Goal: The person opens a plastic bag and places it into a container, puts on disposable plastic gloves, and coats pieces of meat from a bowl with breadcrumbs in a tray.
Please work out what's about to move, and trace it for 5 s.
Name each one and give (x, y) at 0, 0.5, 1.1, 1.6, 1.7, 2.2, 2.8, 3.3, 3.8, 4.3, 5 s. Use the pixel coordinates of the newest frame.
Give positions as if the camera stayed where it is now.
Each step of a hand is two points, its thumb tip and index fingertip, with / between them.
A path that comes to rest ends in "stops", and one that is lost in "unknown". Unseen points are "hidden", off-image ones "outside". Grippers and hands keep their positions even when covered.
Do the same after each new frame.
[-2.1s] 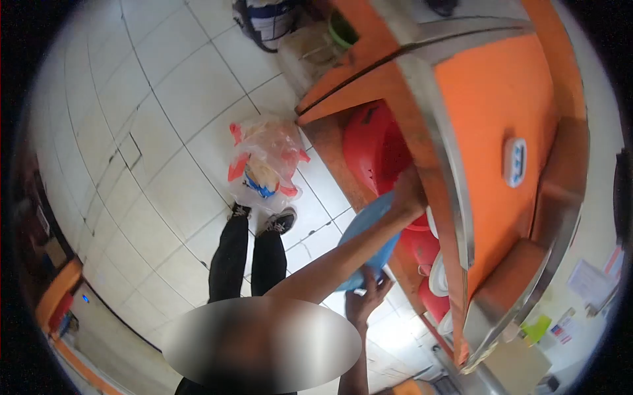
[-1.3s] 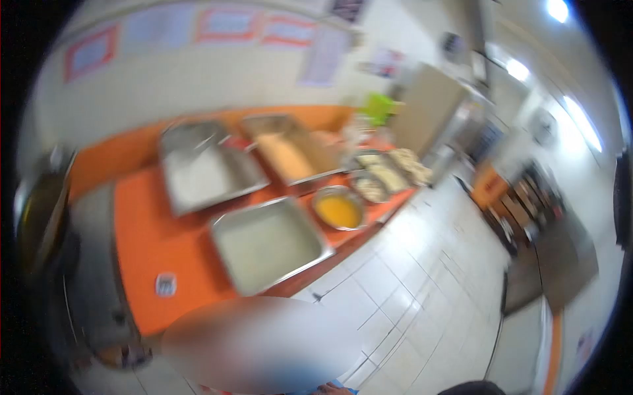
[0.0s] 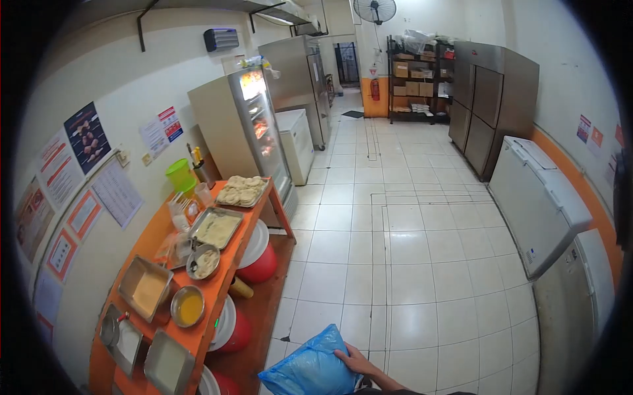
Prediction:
blue plastic bag of breadcrumbs: (312, 367) (294, 293) (293, 204) (292, 166) (291, 167) (287, 155) (293, 166) (299, 159) (300, 170) (296, 175) (301, 172)
left hand: (296, 362)/(292, 345) (266, 305)/(274, 292) (282, 194)/(282, 199) (265, 173)/(267, 178) (263, 172)/(265, 176) (273, 166)/(273, 170) (285, 162)/(285, 165) (285, 158)/(287, 165) (279, 172)/(284, 179) (275, 200)/(283, 201) (302, 174)/(297, 176)
right hand: (333, 351)/(332, 344) (304, 282)/(304, 279) (290, 211)/(288, 203) (301, 155)/(300, 151) (304, 158)/(302, 155) (291, 145)/(291, 145) (301, 161)/(292, 162) (300, 160)/(296, 157) (312, 166)/(299, 167) (297, 162)/(294, 161) (300, 168)/(300, 168)

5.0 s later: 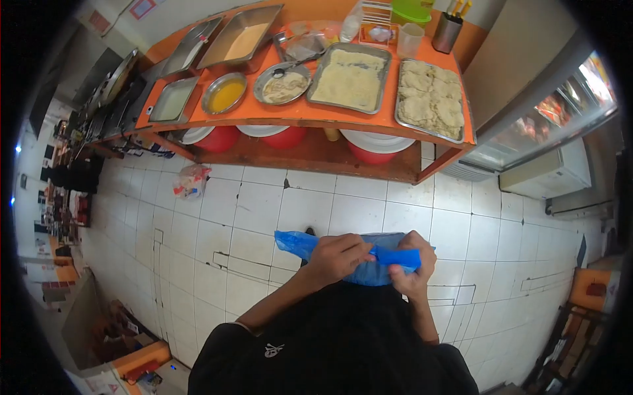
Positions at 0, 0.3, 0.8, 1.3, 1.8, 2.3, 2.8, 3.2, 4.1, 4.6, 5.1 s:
blue plastic bag of breadcrumbs: (374, 261) (354, 249) (362, 246) (362, 227) (356, 235) (341, 229) (349, 249) (343, 236) (325, 79) (359, 79) (361, 72)
left hand: (373, 261)/(367, 247) (365, 259)/(357, 253) (376, 254)/(368, 245) (361, 209)/(357, 211) (359, 207)/(350, 209) (328, 207)/(321, 214) (363, 234)/(365, 226) (336, 231)/(331, 223) (311, 102)/(311, 91) (340, 77)/(335, 79) (348, 71)/(347, 77)
right hand: (381, 262)/(396, 255) (391, 271)/(389, 269) (400, 239)/(413, 244) (467, 221)/(448, 202) (419, 213)/(391, 191) (373, 216)/(372, 206) (371, 244)/(374, 231) (358, 220)/(357, 214) (338, 73)/(337, 72) (449, 8)/(450, 6) (449, 6)/(451, 7)

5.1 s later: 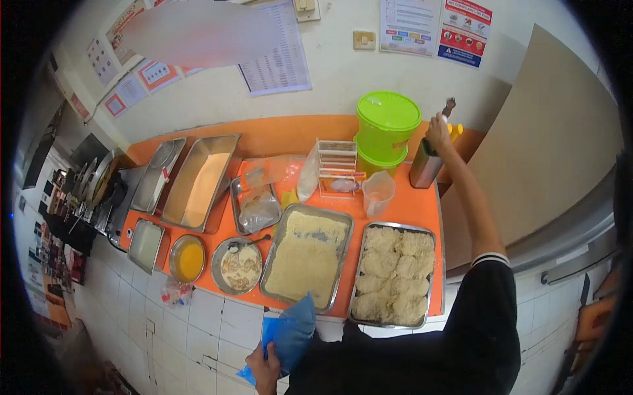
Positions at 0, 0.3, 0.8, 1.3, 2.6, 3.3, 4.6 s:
blue plastic bag of breadcrumbs: (287, 336) (277, 334) (250, 322) (235, 304) (255, 318) (252, 317) (276, 340)
large white-handled knife: (435, 136) (451, 130) (426, 273) (297, 332) (286, 310) (319, 312) (444, 173)
left hand: (271, 343)/(271, 347) (260, 334)/(259, 340) (242, 318)/(236, 319) (218, 294)/(216, 296) (228, 289)/(224, 303) (224, 291)/(224, 303) (263, 334)/(257, 340)
right hand: (432, 134)/(435, 132) (462, 111)/(464, 110) (409, 328)/(407, 326) (334, 371)/(337, 369) (317, 357)/(324, 350) (350, 351)/(366, 341) (456, 184)/(457, 189)

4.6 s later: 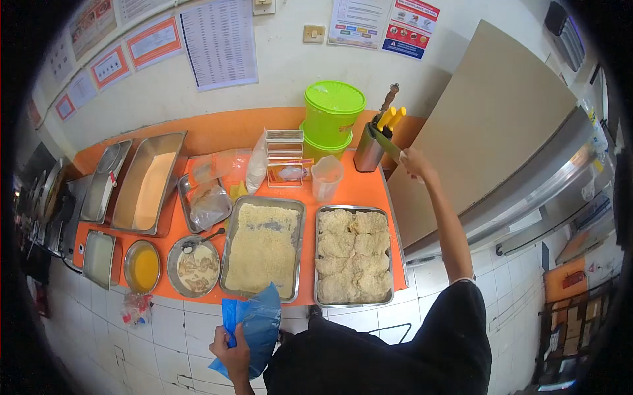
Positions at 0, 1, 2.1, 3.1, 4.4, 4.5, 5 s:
blue plastic bag of breadcrumbs: (252, 331) (267, 334) (294, 310) (185, 285) (223, 273) (226, 273) (240, 262)
large white-handled knife: (391, 150) (373, 119) (372, 118) (372, 118) hidden hidden hidden
left hand: (238, 326)/(233, 335) (250, 338)/(248, 350) (281, 335)/(279, 328) (161, 275)/(158, 265) (233, 224)/(238, 231) (246, 223)/(249, 229) (261, 220)/(261, 222)
right hand: (404, 159)/(405, 163) (369, 110)/(369, 105) (296, 340)/(289, 332) (204, 300)/(198, 293) (269, 274)/(257, 275) (267, 274)/(254, 280) (270, 264)/(253, 268)

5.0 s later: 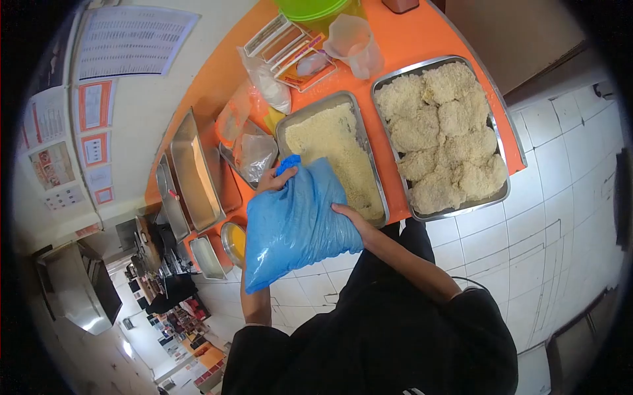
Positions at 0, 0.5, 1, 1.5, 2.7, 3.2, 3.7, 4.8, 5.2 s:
blue plastic bag of breadcrumbs: (297, 222) (288, 225) (318, 273) (323, 240) (286, 226) (298, 247) (291, 236) (309, 229) (318, 233)
left hand: (291, 162)/(297, 159) (282, 186)/(286, 180) (315, 231)/(316, 226) (314, 198)/(316, 194) (280, 187)/(277, 182) (301, 212)/(288, 204) (291, 209)/(292, 188) (299, 194)/(296, 184) (295, 225)/(289, 218)
right hand: (333, 204)/(322, 209) (314, 200)/(304, 206) (337, 254)/(334, 251) (345, 225)/(346, 220) (292, 198)/(293, 192) (308, 224)/(306, 222) (303, 213)/(298, 214) (316, 218)/(315, 205) (329, 242)/(326, 217)

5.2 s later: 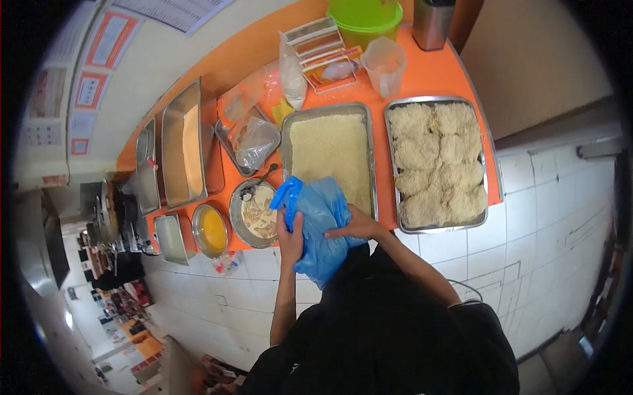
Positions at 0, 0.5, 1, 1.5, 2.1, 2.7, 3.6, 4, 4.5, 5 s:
blue plastic bag of breadcrumbs: (316, 225) (312, 232) (309, 218) (275, 226) (265, 189) (206, 197) (171, 181) (199, 170) (251, 160) (308, 135)
left hand: (297, 212)/(291, 204) (293, 246)/(294, 244) (287, 241)/(286, 235) (255, 246)/(257, 242) (214, 227)/(218, 225) (176, 200)/(170, 194) (119, 170)/(117, 136) (157, 74)/(192, 88) (233, 77)/(238, 71) (279, 55)/(292, 61)
right hand: (326, 235)/(323, 212) (327, 253)/(319, 226) (324, 215)/(325, 199) (299, 182)/(291, 172) (318, 152)/(319, 144) (233, 133)/(237, 128) (100, 85)/(113, 82) (131, 80)/(119, 45) (219, 127)/(232, 77) (300, 80)/(337, 73)

